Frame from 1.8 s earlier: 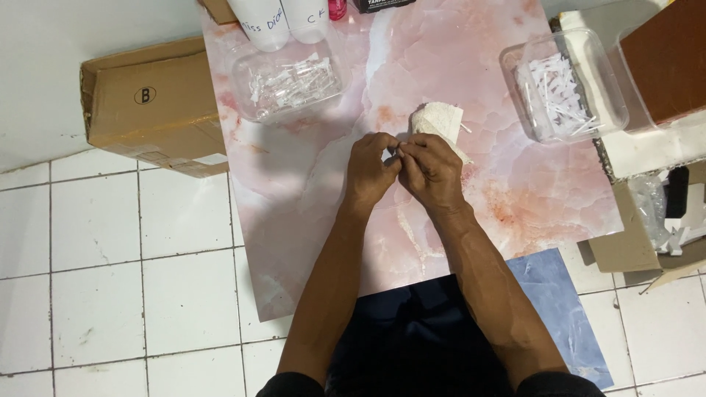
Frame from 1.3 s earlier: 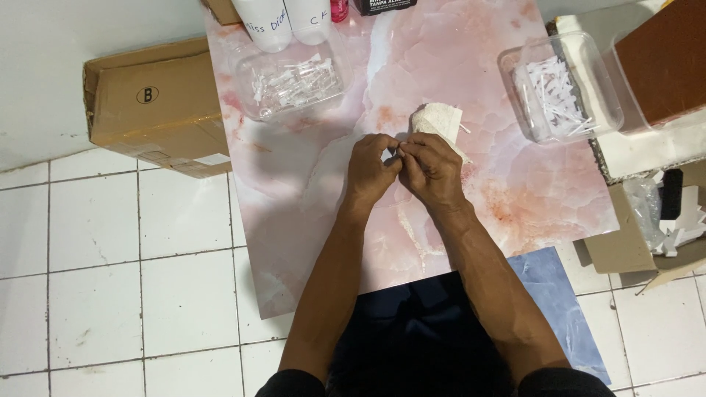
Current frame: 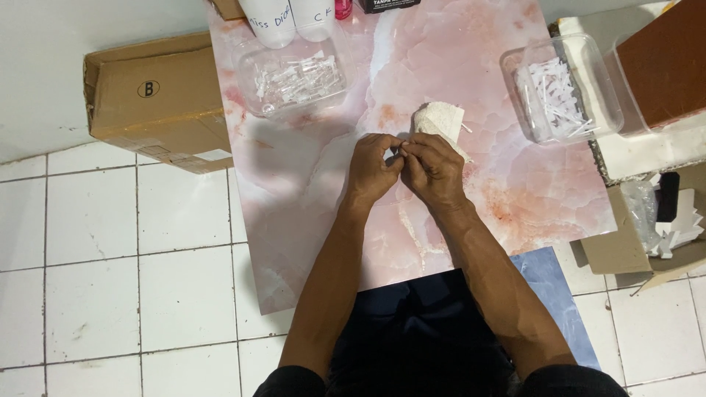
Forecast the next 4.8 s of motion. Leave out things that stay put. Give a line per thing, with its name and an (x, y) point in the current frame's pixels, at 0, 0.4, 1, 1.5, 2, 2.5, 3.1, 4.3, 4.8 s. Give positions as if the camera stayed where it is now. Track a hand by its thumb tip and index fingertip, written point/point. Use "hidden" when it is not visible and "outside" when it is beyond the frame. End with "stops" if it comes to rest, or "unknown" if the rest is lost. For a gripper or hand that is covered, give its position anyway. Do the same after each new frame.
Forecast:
small clear vial: (395, 152) (396, 152) (394, 150) (394, 151) (404, 140) (401, 136) (397, 132) hidden hidden
left hand: (402, 157)/(403, 148) (401, 159)/(404, 147) (403, 157)/(403, 145) (402, 156)/(404, 145) (411, 155)/(403, 129) (406, 147)/(400, 123) (404, 141)/(392, 116) (291, 109)/(275, 89) (300, 110)/(277, 88)
right hand: (405, 147)/(402, 148) (405, 148)/(402, 148) (406, 147)/(403, 149) (406, 146)/(402, 145) (426, 139)/(412, 129) (416, 136)/(409, 128) (404, 143)/(407, 132) (326, 77)/(313, 66) (320, 72)/(310, 57)

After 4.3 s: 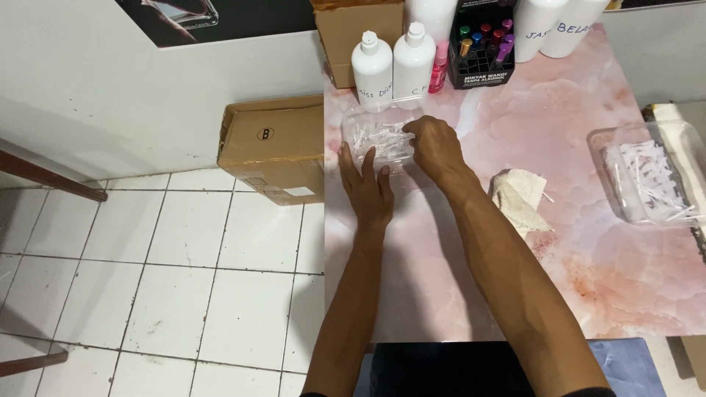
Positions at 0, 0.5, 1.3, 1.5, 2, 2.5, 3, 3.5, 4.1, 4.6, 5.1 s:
white cloth: (520, 200) (520, 200) (508, 200) (509, 209) (495, 217) (497, 218) (496, 221) (503, 233) stops
left hand: (384, 164)/(373, 147) (392, 166)/(376, 147) (484, 210)/(475, 202) (490, 208)/(475, 202) (475, 215)/(474, 209) (483, 214)/(471, 217) (479, 208)/(469, 216) (481, 202)/(478, 201) outside outside outside
right hand: (415, 140)/(405, 130) (412, 137)/(405, 124) (492, 217)/(496, 205) (488, 226)/(486, 217) (483, 235)/(479, 225) (484, 236)/(481, 227) (484, 238)/(485, 227) (515, 238)/(511, 228) outside outside outside

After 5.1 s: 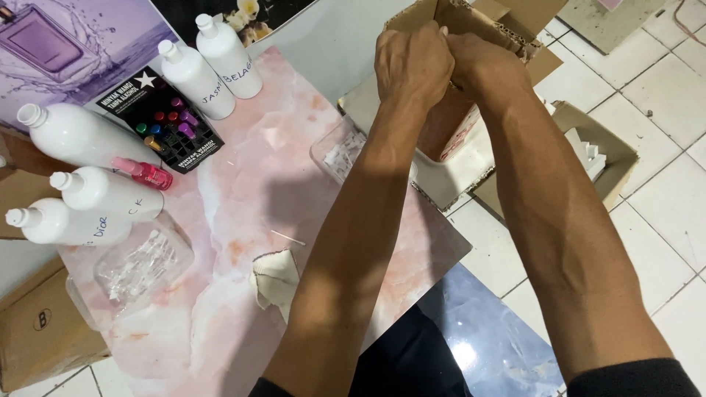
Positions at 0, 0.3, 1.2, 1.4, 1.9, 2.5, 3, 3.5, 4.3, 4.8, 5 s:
white cloth: (275, 279) (275, 279) (275, 279) (275, 279) (275, 279) (275, 279) (275, 279) (269, 287) (272, 289) (250, 294) (261, 289)
small clear vial: hidden hidden hidden outside (448, 5) hidden hidden (237, 277) (246, 279) (235, 281) (239, 286)
left hand: (439, 31)/(433, 52) (430, 45)/(435, 49) (434, 27)/outside (431, 29)/outside (443, 39)/(436, 8) (445, 13)/outside (298, 172)/(301, 147) (238, 279)/(234, 268) (254, 278)/(241, 271) (239, 286)/(229, 276) (248, 287)/(234, 277)
right hand: (444, 63)/(444, 71) (445, 80)/(436, 69) (445, 19)/(436, 29) (454, 0)/outside (450, 4)/outside (456, 1)/outside (292, 163)/(290, 172) (281, 262)/(285, 256) (271, 286)/(281, 263) (245, 276)/(256, 270) (257, 268)/(273, 269)

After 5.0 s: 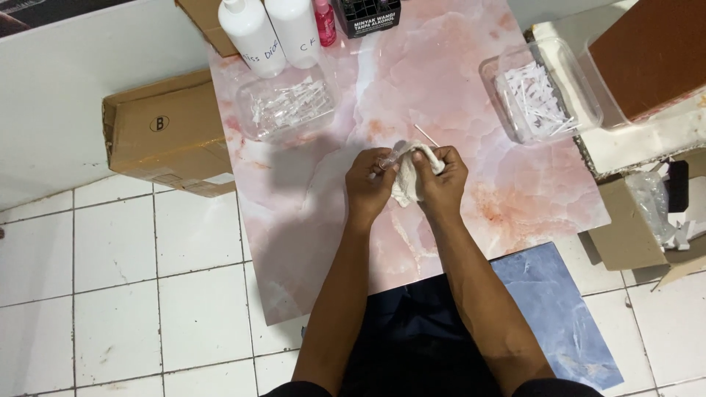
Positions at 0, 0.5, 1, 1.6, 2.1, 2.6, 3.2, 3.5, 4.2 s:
small clear vial: (387, 161) (401, 168) (388, 159) (392, 165) (393, 164) (393, 165) (394, 165) (394, 170) (402, 160)
left hand: (395, 166)/(388, 151) (407, 170)/(408, 155) (397, 163)/(398, 149) (400, 166)/(394, 153) (399, 168)/(398, 153) (396, 164)/(393, 148) (396, 167)/(397, 154) (389, 163)/(392, 156) (400, 166)/(401, 151)
right hand: (414, 152)/(427, 159) (419, 148)/(423, 149) (440, 145)/(433, 152) (416, 162)/(411, 155) (409, 158)/(405, 167) (403, 163)/(403, 165) stops

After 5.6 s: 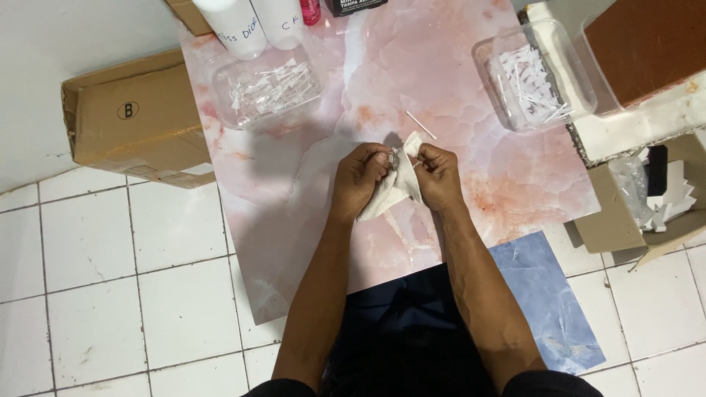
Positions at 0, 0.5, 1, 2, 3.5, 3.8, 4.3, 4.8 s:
white cloth: (397, 180) (395, 175) (394, 170) (397, 174) (394, 162) (396, 157) (383, 177) (410, 158)
small clear vial: (392, 159) (388, 152) (386, 152) hidden hidden (390, 156) (381, 151) (371, 149)
left hand: (381, 154)/(388, 151) (389, 157)/(380, 141) (379, 148)/(380, 136) (390, 163)/(389, 148) (378, 151)/(381, 149) (379, 149)/(382, 148) (366, 147)/(369, 143) (361, 144)/(364, 141)
right hand: (406, 159)/(404, 160) (400, 154)/(403, 152) (395, 155)/(399, 148) (391, 160)/(393, 147) (408, 155)/(406, 144) (387, 169)/(402, 141) (387, 167)/(398, 144) (447, 140)/(424, 131)

